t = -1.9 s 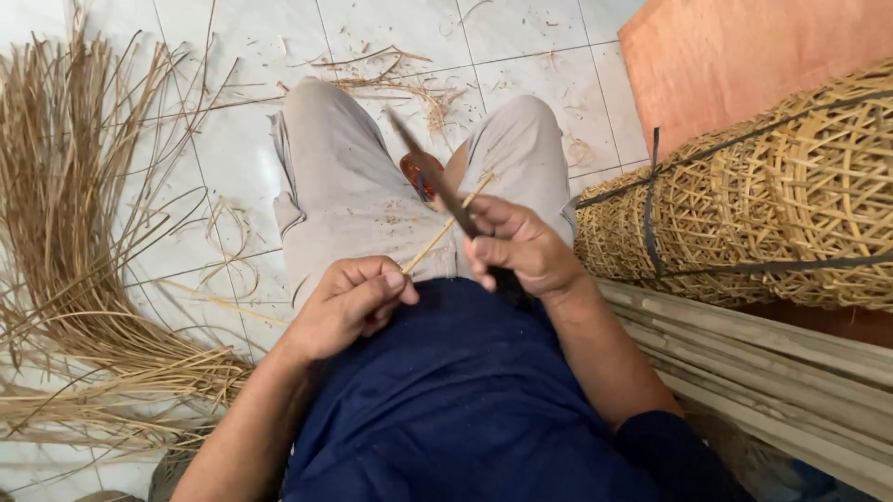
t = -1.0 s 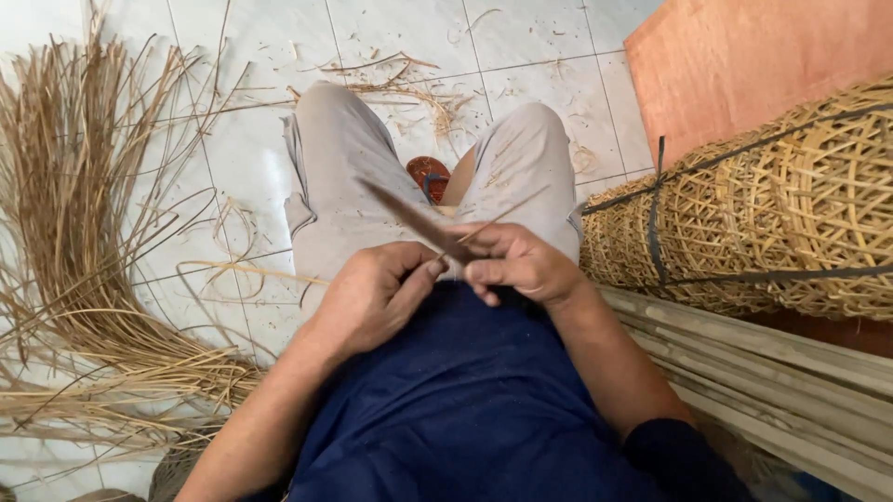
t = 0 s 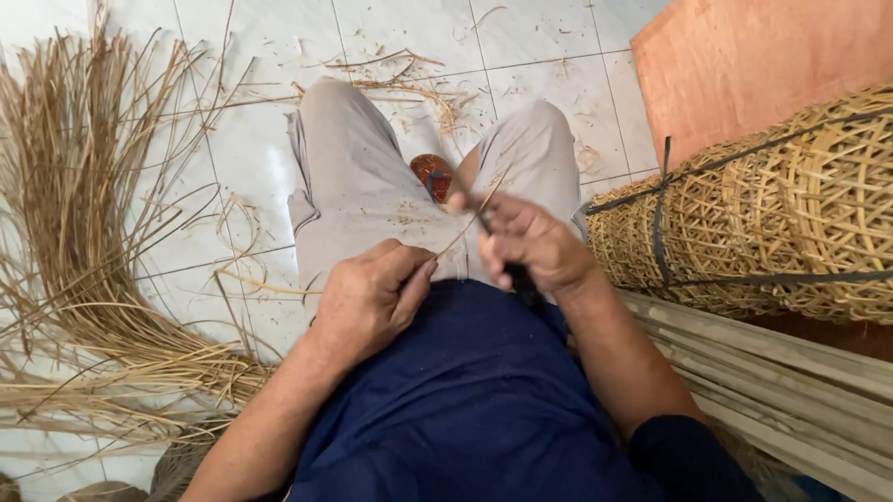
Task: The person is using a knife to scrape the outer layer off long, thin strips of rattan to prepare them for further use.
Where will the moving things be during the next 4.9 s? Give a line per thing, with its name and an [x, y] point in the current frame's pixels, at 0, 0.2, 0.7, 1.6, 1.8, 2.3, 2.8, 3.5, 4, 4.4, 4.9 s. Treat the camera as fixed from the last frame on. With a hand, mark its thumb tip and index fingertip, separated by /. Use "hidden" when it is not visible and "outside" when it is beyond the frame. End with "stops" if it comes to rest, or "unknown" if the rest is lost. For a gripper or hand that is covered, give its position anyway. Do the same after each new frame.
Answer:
knife with black handle: [481, 220] [449, 224] [423, 228] [532, 210] [511, 212] [428, 249] [530, 214] [444, 231] [511, 195] [481, 223] [485, 219]
long thin rattan strip: [458, 237] [471, 226] [464, 224] [459, 222] [461, 216] [466, 235] [463, 221] [469, 224] [483, 231] [488, 237] [482, 244]
left hand: [433, 266]/[433, 266] [434, 269]/[436, 267] [450, 248]/[456, 262] [406, 262]/[411, 262] [402, 255]/[408, 271] [422, 263]/[422, 283] [415, 261]/[420, 269] [423, 266]/[430, 276] [446, 255]/[460, 255] [464, 252]/[465, 261] [459, 262]/[460, 264]
right hand: [489, 245]/[463, 195] [473, 254]/[449, 213] [451, 259]/[426, 212] [529, 200]/[508, 159] [509, 221]/[480, 168] [465, 280]/[436, 237] [524, 211]/[498, 167] [474, 262]/[450, 218] [525, 238]/[487, 194] [506, 256]/[467, 218] [510, 267]/[463, 224]

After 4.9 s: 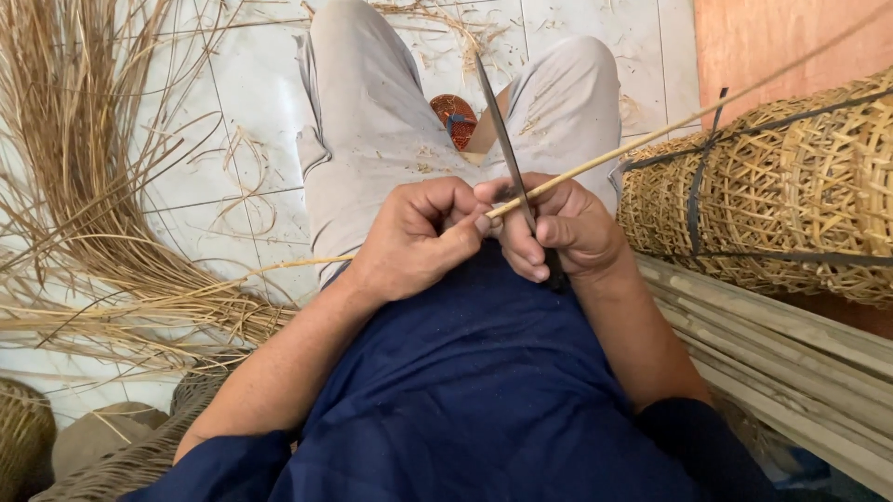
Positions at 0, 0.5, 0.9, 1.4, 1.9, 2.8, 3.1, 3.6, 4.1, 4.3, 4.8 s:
knife with black handle: [516, 179] [470, 176] [456, 199] [449, 198] [437, 203] [437, 180] [441, 170] [451, 140] [524, 108] [445, 174] [448, 179]
long thin rattan strip: [509, 206] [500, 177] [488, 184] [478, 186] [481, 186] [482, 174] [482, 167] [491, 137] [490, 137] [487, 151] [480, 157]
left hand: [482, 225]/[484, 227] [473, 204]/[483, 210] [469, 207]/[481, 215] [472, 224]/[477, 210] [481, 226]/[488, 218] [465, 211]/[461, 216] [467, 201]/[460, 207] [460, 176]/[457, 173] [450, 179]/[458, 191] [452, 173]/[455, 199] [442, 185]/[445, 200]
right hand: [539, 234]/[490, 183] [505, 235]/[480, 156] [487, 244]/[473, 155] [482, 244]/[475, 152] [468, 247]/[464, 153] [467, 235]/[460, 152] [466, 224]/[453, 144] [477, 194]/[464, 126] [531, 154]/[519, 89] [486, 215]/[453, 142] [490, 222]/[461, 148]

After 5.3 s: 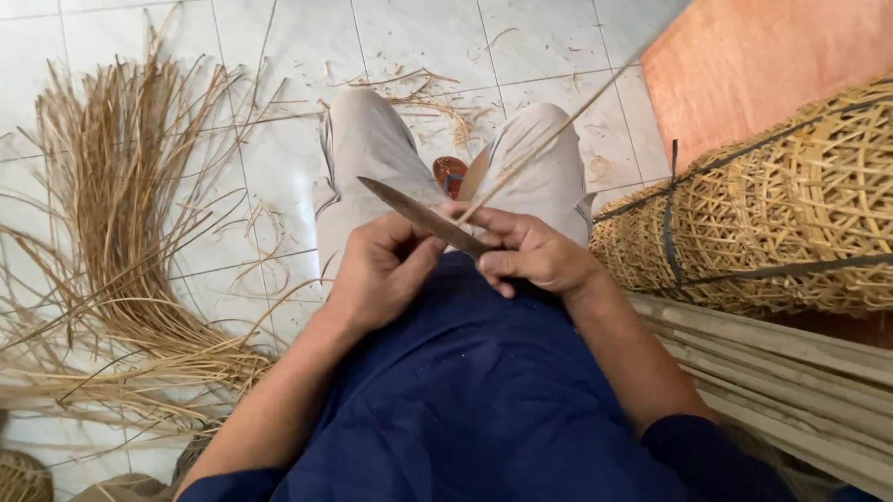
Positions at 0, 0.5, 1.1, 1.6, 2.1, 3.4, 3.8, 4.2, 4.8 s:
knife with black handle: [446, 230] [496, 223] [444, 226] [537, 186] [543, 159] [518, 202] [477, 213] [467, 226] [532, 197]
left hand: [444, 241]/[447, 238] [435, 246]/[432, 243] [434, 244]/[433, 247] [431, 244]/[432, 255] [428, 248]/[435, 251] [414, 248]/[423, 249] [439, 242]/[438, 236] [431, 243]/[439, 244] [426, 257]/[433, 267]
right hand: [480, 263]/[450, 199] [507, 236]/[484, 190] [477, 256]/[444, 203] [532, 188]/[507, 138] [550, 177]/[524, 128] [513, 202]/[492, 149] [484, 225]/[460, 188] [483, 248]/[450, 188] [527, 200]/[502, 152]

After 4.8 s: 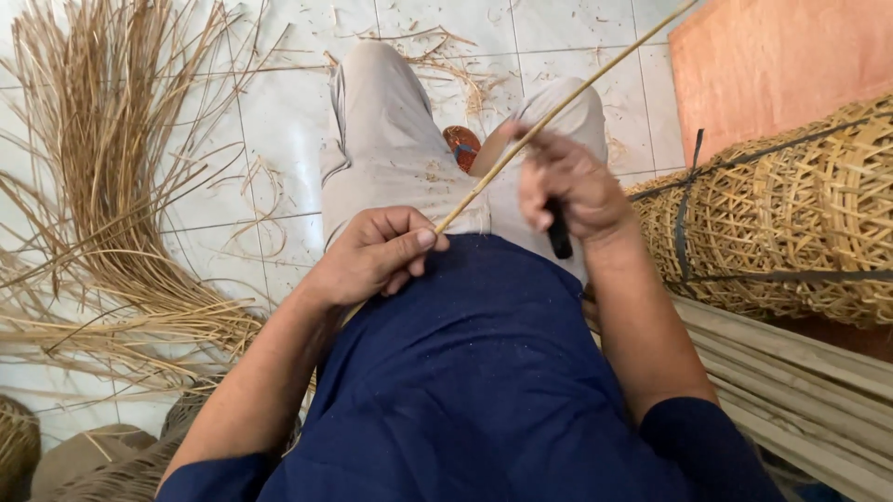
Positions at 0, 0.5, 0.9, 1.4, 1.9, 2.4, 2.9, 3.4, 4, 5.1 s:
knife with black handle: [541, 174] [456, 210] [449, 208] [550, 148] [529, 167] [445, 206] [545, 152] [488, 195] [442, 212] [473, 177]
left hand: [428, 234]/[435, 245] [436, 231]/[446, 242] [445, 226]/[440, 230] [430, 229]/[441, 239] [427, 216]/[440, 227] [429, 217]/[437, 235] [436, 230]/[444, 225] [436, 221]/[447, 225] [437, 227]/[443, 240] [442, 204]/[449, 220]
right hand: [536, 178]/[512, 125] [490, 241]/[459, 194] [486, 237]/[458, 200] [547, 149]/[524, 102] [525, 163]/[503, 135] [483, 232]/[451, 187] [541, 158]/[518, 113] [499, 204]/[473, 173] [480, 236]/[447, 192] [498, 205]/[469, 160]

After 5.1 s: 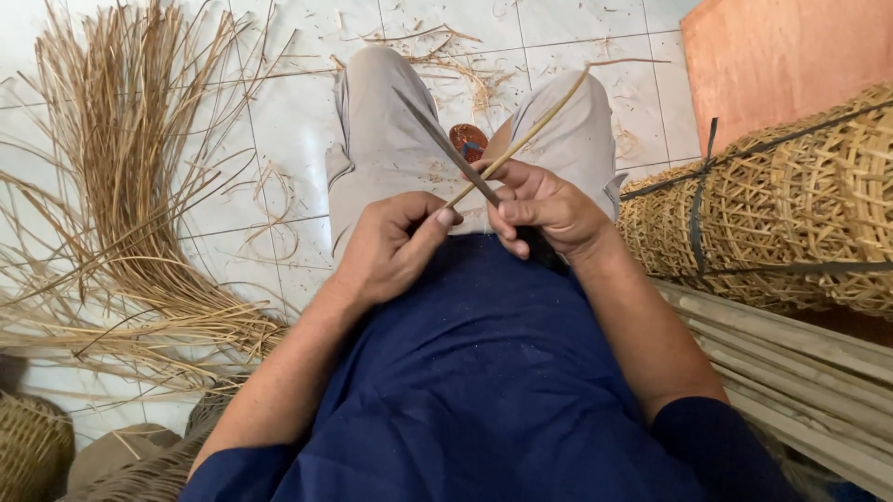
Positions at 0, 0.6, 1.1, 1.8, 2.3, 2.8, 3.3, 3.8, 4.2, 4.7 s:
knife with black handle: [477, 181] [438, 225] [630, 110] [482, 183] [545, 162] [478, 192] [453, 194] [468, 196] [451, 216] [488, 198]
long thin rattan strip: [467, 190] [463, 202] [435, 160] [546, 162] [477, 196] [507, 189] [490, 189] [505, 187] [488, 205] [470, 209]
left hand: [446, 210]/[454, 225] [452, 220]/[467, 240] [229, 290]/[236, 294] [310, 176]/[307, 134] [421, 242]/[430, 226] [475, 220]/[481, 231] [477, 222]/[484, 231] [473, 225]/[485, 229] [464, 234]/[475, 251] [435, 228]/[447, 240]
right hand: [504, 209]/[474, 164] [479, 251]/[441, 201] [642, 117]/[613, 110] [500, 178]/[486, 202] [545, 195]/[522, 164] [502, 237]/[479, 172] [482, 239]/[465, 166] [494, 240]/[470, 167] [485, 246]/[456, 199] [517, 237]/[484, 172]

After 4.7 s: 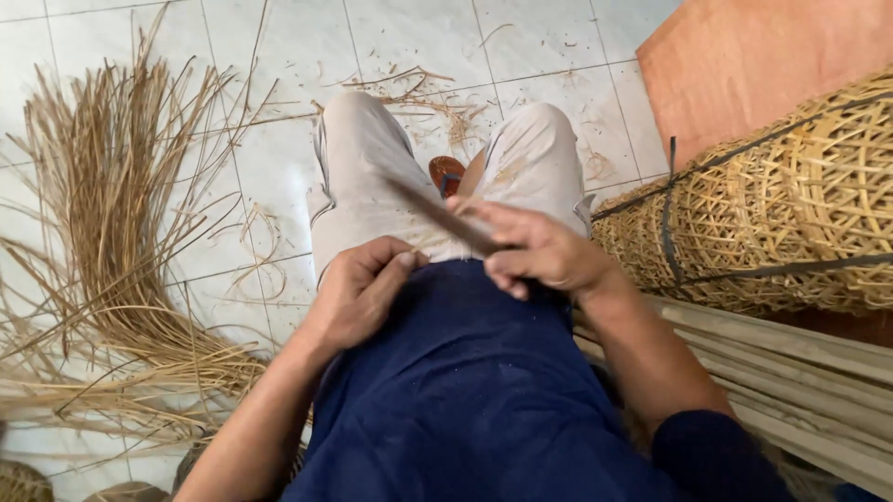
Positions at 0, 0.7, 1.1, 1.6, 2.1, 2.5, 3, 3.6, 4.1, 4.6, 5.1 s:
knife with black handle: [460, 229] [446, 244] [448, 245] [666, 179] [500, 210] [611, 220] [476, 213] [491, 213] [475, 224] [523, 177] [484, 189]
long thin rattan strip: [444, 240] [466, 234] [485, 228] [408, 267] [452, 243] [360, 225] [442, 238] [454, 251] [443, 259] [411, 234] [415, 218]
left hand: [411, 260]/[425, 270] [440, 263]/[443, 281] [435, 263]/[439, 283] [348, 300]/[369, 308] [412, 280]/[424, 288] [328, 271]/[343, 281] [396, 263]/[406, 276] [410, 286]/[422, 293] [384, 305]/[396, 313] [324, 314]/[338, 318] [363, 281]/[375, 289]
right hand: [490, 263]/[455, 204] [475, 272]/[440, 222] [476, 271]/[457, 261] [680, 135]/[674, 81] [512, 225]/[487, 182] [594, 216]/[567, 149] [497, 241]/[472, 197] [512, 246]/[490, 205] [503, 255]/[483, 219] [550, 221]/[537, 144] [497, 238]/[492, 219]

